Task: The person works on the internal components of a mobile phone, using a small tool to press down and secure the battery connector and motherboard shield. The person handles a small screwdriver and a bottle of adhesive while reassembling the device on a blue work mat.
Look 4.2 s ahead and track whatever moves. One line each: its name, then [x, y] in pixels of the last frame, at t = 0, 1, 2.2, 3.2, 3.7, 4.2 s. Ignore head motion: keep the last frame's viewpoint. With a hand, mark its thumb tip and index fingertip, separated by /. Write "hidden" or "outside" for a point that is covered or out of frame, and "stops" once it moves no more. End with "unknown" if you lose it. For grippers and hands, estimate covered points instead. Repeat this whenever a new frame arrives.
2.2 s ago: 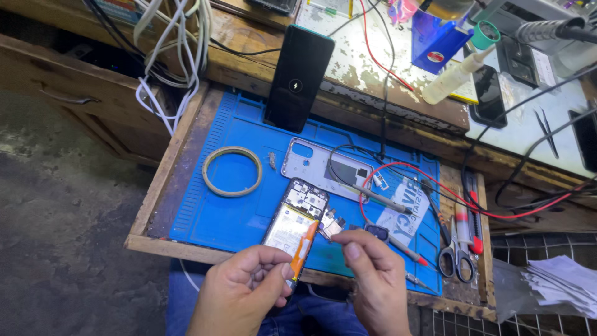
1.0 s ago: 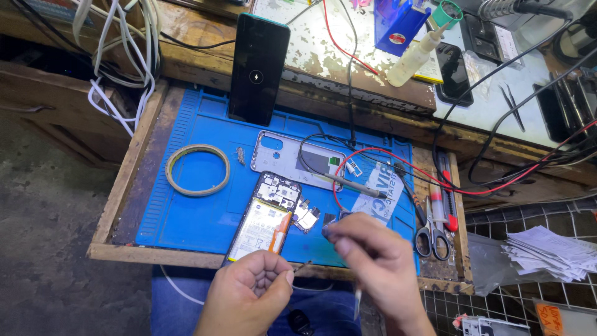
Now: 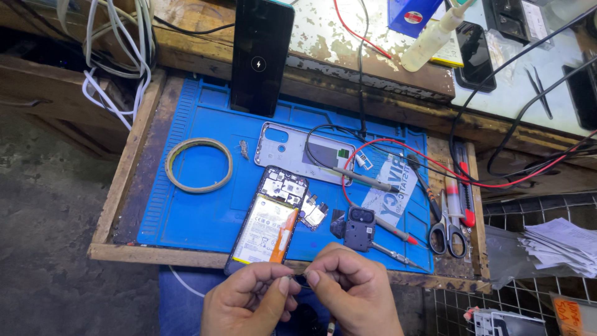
small blade tool with brown handle: [331, 326] outside [326, 331] [314, 307] [331, 246] [340, 267]
thin black flex cable: [298, 274] [296, 281] [290, 288] [290, 273] [274, 270] [273, 266]
left hand: [286, 283]/[289, 271] [282, 284]/[286, 277] [278, 295]/[277, 286] [279, 283]/[278, 273] [264, 271]/[265, 274] [263, 267]/[264, 271]
right hand: [312, 277]/[313, 279] [309, 287]/[311, 291] [302, 286]/[306, 294] [303, 269]/[298, 274] [335, 263]/[332, 237] [330, 273]/[314, 260]

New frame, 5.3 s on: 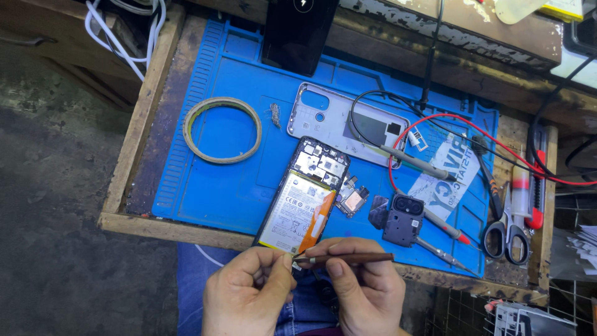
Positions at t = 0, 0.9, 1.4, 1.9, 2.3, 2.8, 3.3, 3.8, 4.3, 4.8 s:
small blade tool with brown handle: [349, 258] [351, 260] [349, 261] [350, 276] [354, 278] [351, 291] [325, 286] hidden hidden hidden
right hand: [335, 264]/[336, 247] [335, 265]/[336, 248] [335, 269]/[334, 253] [332, 279]/[333, 265] [338, 282]/[341, 266] [331, 284]/[334, 270] [316, 293]/[326, 283] stops

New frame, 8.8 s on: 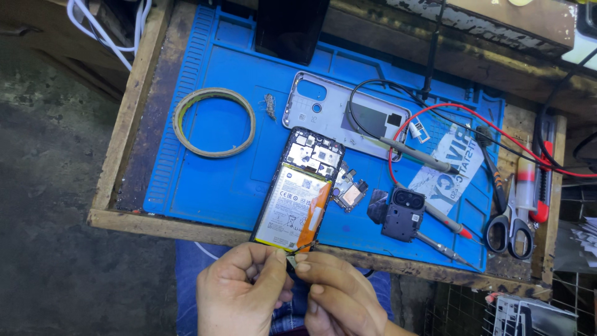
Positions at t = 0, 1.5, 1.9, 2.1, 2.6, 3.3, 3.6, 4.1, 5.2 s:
small blade tool with brown handle: hidden [364, 262] [352, 276] [353, 283] [352, 283] [361, 270] [360, 266] [353, 265] hidden
thin black flex cable: [298, 249] [317, 263] [318, 269] [317, 268] [319, 268] [323, 268] [322, 265] hidden [346, 240]
left hand: [282, 251]/[286, 258] [303, 271]/[306, 256] [307, 268]/[309, 264] [310, 271]/[312, 267] [324, 281]/[324, 278] [316, 271]/[322, 271] [324, 278]/[322, 261] [301, 266]/[298, 258] [335, 238]/[328, 229]
right hand: [311, 292]/[322, 281] [334, 274]/[335, 261] [327, 281]/[332, 266] [334, 289]/[330, 272] [337, 286]/[333, 279] [334, 276]/[328, 270] [334, 271]/[329, 264] [328, 268]/[319, 258] outside

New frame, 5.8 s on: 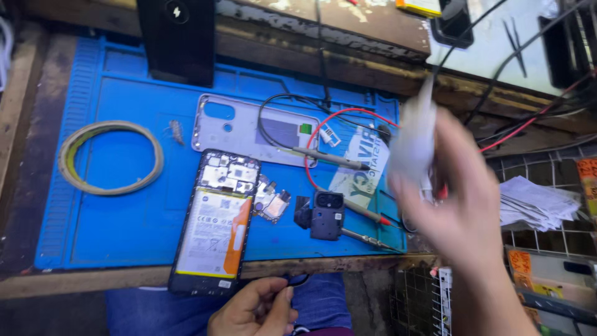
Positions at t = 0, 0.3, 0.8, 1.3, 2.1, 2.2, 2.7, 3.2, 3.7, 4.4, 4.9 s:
translucent needle-tip squeeze bottle: [414, 145] [343, 330] [327, 331] [327, 331] [326, 332] [326, 333] [327, 333] [361, 297] [301, 233] stops
small blade tool with brown handle: hidden hidden hidden hidden hidden hidden hidden hidden hidden [346, 282] [328, 287]
right hand: [398, 186]/[419, 127] [348, 329]/[342, 299] outside/[321, 304] outside/[321, 308] outside/[319, 311] outside/[320, 310] outside/[319, 312] [355, 325]/[365, 271] [290, 258]/[307, 211] [344, 290]/[338, 270] [314, 288]/[314, 277]

